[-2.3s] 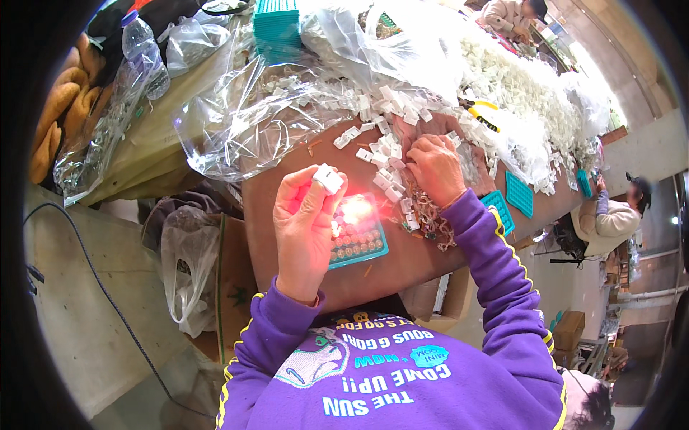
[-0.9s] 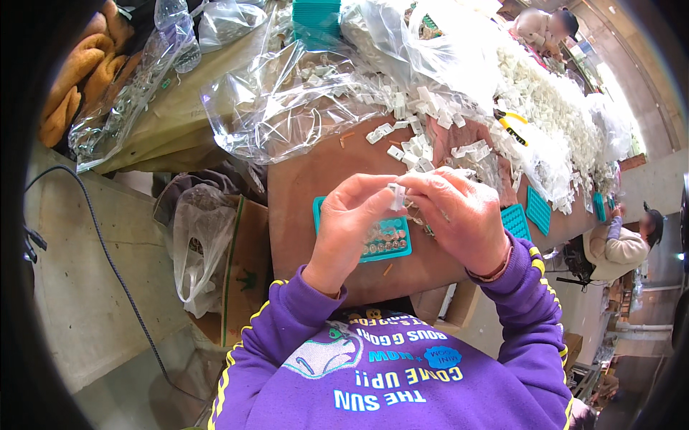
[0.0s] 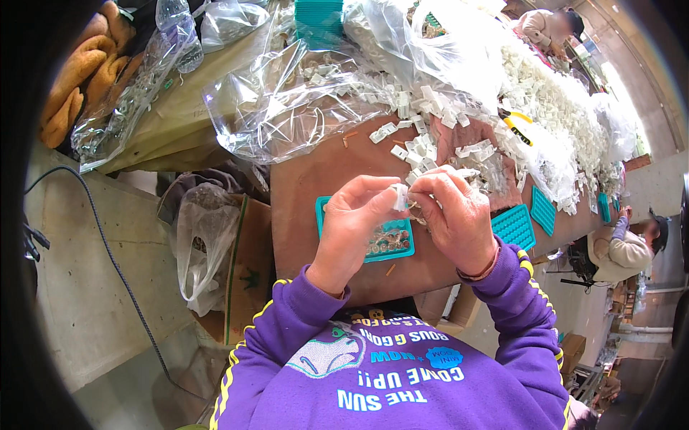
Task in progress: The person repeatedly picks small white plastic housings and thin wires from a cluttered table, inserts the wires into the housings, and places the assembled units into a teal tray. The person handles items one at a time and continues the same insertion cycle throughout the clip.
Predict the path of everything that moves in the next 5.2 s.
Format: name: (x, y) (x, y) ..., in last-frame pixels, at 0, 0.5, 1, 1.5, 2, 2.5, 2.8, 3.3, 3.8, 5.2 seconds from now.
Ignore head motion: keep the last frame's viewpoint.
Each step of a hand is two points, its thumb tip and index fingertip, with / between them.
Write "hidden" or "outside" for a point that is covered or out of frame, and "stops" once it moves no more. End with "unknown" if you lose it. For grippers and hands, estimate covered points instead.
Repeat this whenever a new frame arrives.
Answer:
white plastic housing with LED wire: (399, 197) (400, 200) (398, 199) (415, 208) hidden hidden hidden hidden hidden hidden
small white plastic housing: hidden hidden hidden hidden hidden hidden (364, 135) (329, 224) (330, 237) (422, 187)
coiled thin LED wire: hidden hidden hidden hidden hidden hidden hidden hidden (461, 191) (430, 219)
left hand: (390, 192)/(397, 181) (387, 190)/(399, 183) (381, 188)/(395, 183) (401, 198)/(413, 193) (363, 140)/(380, 113) (371, 123)/(379, 109) (367, 155)/(361, 130) (346, 233)/(348, 219) (348, 244)/(352, 233) (421, 200)/(430, 195)
right hand: (418, 195)/(419, 188) (412, 199)/(414, 194) (415, 199)/(413, 195) (425, 210)/(427, 206) (463, 242)/(467, 233) (469, 251)/(471, 246) (463, 212)/(465, 207) (429, 210)/(426, 206) (460, 197)/(458, 197) (452, 223)/(438, 204)

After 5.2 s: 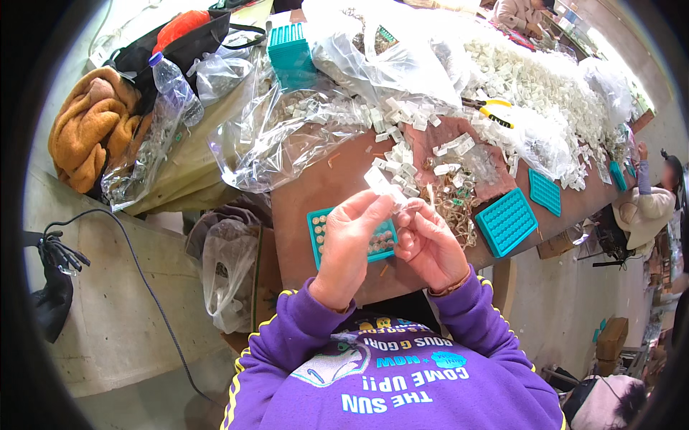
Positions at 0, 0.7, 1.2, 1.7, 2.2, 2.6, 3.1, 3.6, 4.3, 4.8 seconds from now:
small white plastic housing: (384, 187) (390, 193) (387, 202) (331, 205) (344, 235) (354, 234) (358, 235) (363, 233) (366, 233) (358, 228)
coiled thin LED wire: (403, 215) (403, 234) (397, 255) (358, 260) (346, 289) (350, 285) (359, 284) (364, 282) (366, 286) (360, 280)
left hand: (384, 198)/(396, 193) (387, 200)/(386, 200) (373, 203)/(381, 209) (315, 211)/(326, 209) (329, 241)/(334, 236) (341, 242)/(348, 233) (347, 244)/(350, 236) (360, 248)/(356, 241) (354, 237)/(361, 233) (343, 232)/(354, 228)
right hand: (423, 215)/(408, 200) (404, 226)/(404, 222) (391, 241)/(388, 240) (408, 232)/(406, 222) (395, 234)/(394, 226) (392, 235)/(390, 231) (387, 231)/(385, 225) (379, 248)/(372, 241) (377, 248)/(367, 237) (397, 248)/(397, 240)

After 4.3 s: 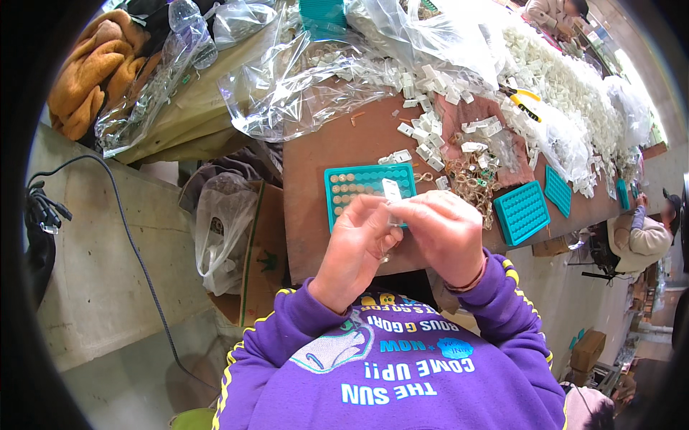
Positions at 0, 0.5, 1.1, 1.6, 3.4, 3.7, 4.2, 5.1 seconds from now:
small white plastic housing: (393, 199) (382, 192) (397, 202) (390, 196) (402, 213) (411, 214) (417, 217) (355, 136)
coiled thin LED wire: (384, 257) (377, 250) (388, 256) (391, 255) (391, 258) (405, 254) (404, 255) (354, 174)
left hand: (377, 202)/(385, 199) (365, 195)/(377, 192) (388, 211)/(389, 206) (381, 206)/(384, 202) (385, 202)/(403, 191) (399, 212)/(410, 197) (404, 217)/(416, 208) (337, 139)/(341, 123)
right hand: (403, 216)/(397, 204) (415, 220)/(417, 212) (408, 212)/(411, 206) (409, 220)/(399, 202) (407, 225)/(402, 200) (415, 221)/(413, 201) (418, 219)/(422, 211) (463, 150)/(461, 139)

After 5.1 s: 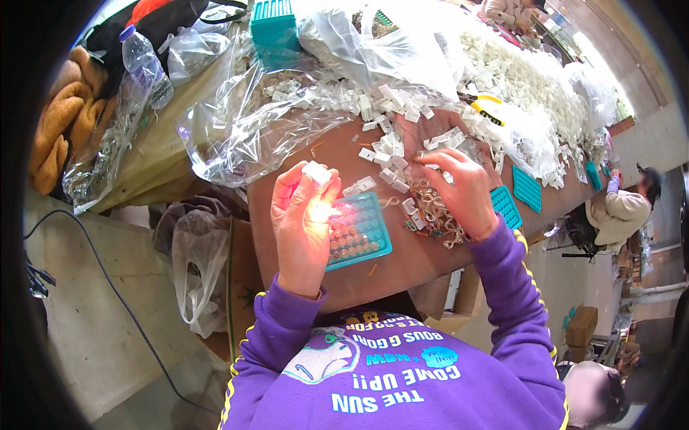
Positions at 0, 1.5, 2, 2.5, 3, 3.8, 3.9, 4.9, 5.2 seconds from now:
small white plastic housing: (317, 174) (323, 181) (334, 184) (349, 192) (348, 194) (354, 197) (356, 197) hidden hidden
left hand: (299, 181)/(301, 162) (303, 183)/(314, 167) (317, 185)/(330, 169) (332, 188)/(345, 174) (335, 189)/(347, 177) (342, 191)/(353, 180) (343, 193)/(355, 181) (320, 144)/(331, 120) (354, 132)/(354, 126)
right hand: (428, 170)/(424, 159) (354, 179)/(348, 173) (364, 175)/(364, 171) (364, 182)/(366, 178) (362, 188)/(364, 183) (372, 192)/(371, 186) (372, 193)/(371, 187) (435, 244)/(434, 240) (438, 253)/(438, 248)

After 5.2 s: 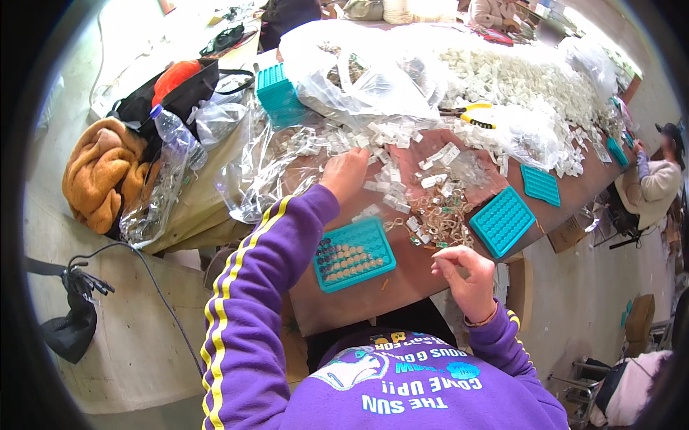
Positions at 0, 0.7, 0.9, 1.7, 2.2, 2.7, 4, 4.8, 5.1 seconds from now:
small white plastic housing: hidden (326, 212) (317, 245) (342, 253) (334, 208) (352, 257) (339, 261) (323, 259) (329, 256)
coiled thin LED wire: hidden hidden (424, 166) (411, 170) (393, 195) (376, 219) (392, 229) (400, 238) (393, 245)
left hand: (361, 168)/(361, 163) (312, 208)/(308, 212) (312, 240)/(312, 236) (351, 246)/(352, 241) (351, 197)/(351, 185) (381, 243)/(362, 215) (371, 250)/(358, 235) (359, 245)/(356, 234) (367, 247)/(365, 240)
right hand: (439, 261)/(437, 256) (428, 175)/(427, 168) (423, 153)/(425, 146) (414, 161)/(417, 158) (399, 185)/(393, 181) (393, 202)/(388, 205) (410, 217)/(400, 213) (417, 224)/(403, 217) (394, 249)/(391, 227)

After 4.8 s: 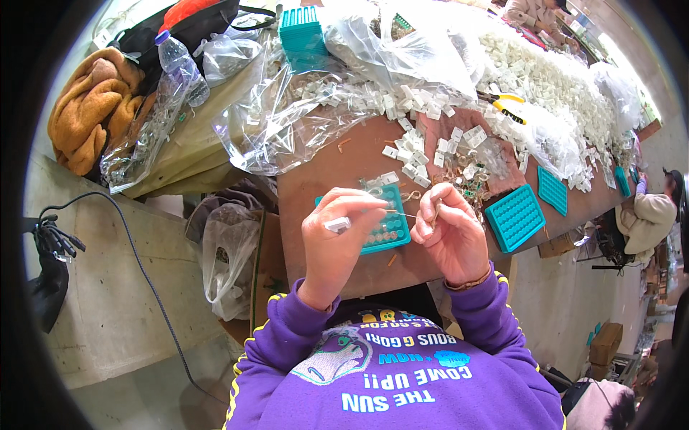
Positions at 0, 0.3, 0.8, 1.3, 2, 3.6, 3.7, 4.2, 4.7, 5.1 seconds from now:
small white plastic housing: (337, 225) (344, 223) (344, 227) (344, 226) (351, 222) (351, 219) (353, 219) (347, 222) (339, 219) (345, 228)
coiled thin LED wire: (428, 216) (420, 222) (408, 223) (398, 225) (390, 246) (409, 246) (412, 246) (403, 258) (401, 251) (381, 268)
left hand: (380, 215)/(380, 203) (389, 220)/(388, 210) (387, 221)/(387, 204) (390, 223)/(388, 206) (392, 219)/(389, 212) (391, 214)/(390, 210) (392, 216)/(392, 213) (378, 218)/(383, 205) (346, 230)/(348, 214) (352, 242)/(344, 223)
right hand: (449, 204)/(436, 194) (422, 227)/(421, 202) (402, 228)/(404, 223) (403, 226)/(399, 222) (397, 239)/(396, 236) (399, 256)/(403, 229) (402, 253)/(409, 208) (403, 229)/(396, 225) (399, 224)/(389, 223) (369, 244)/(361, 243)

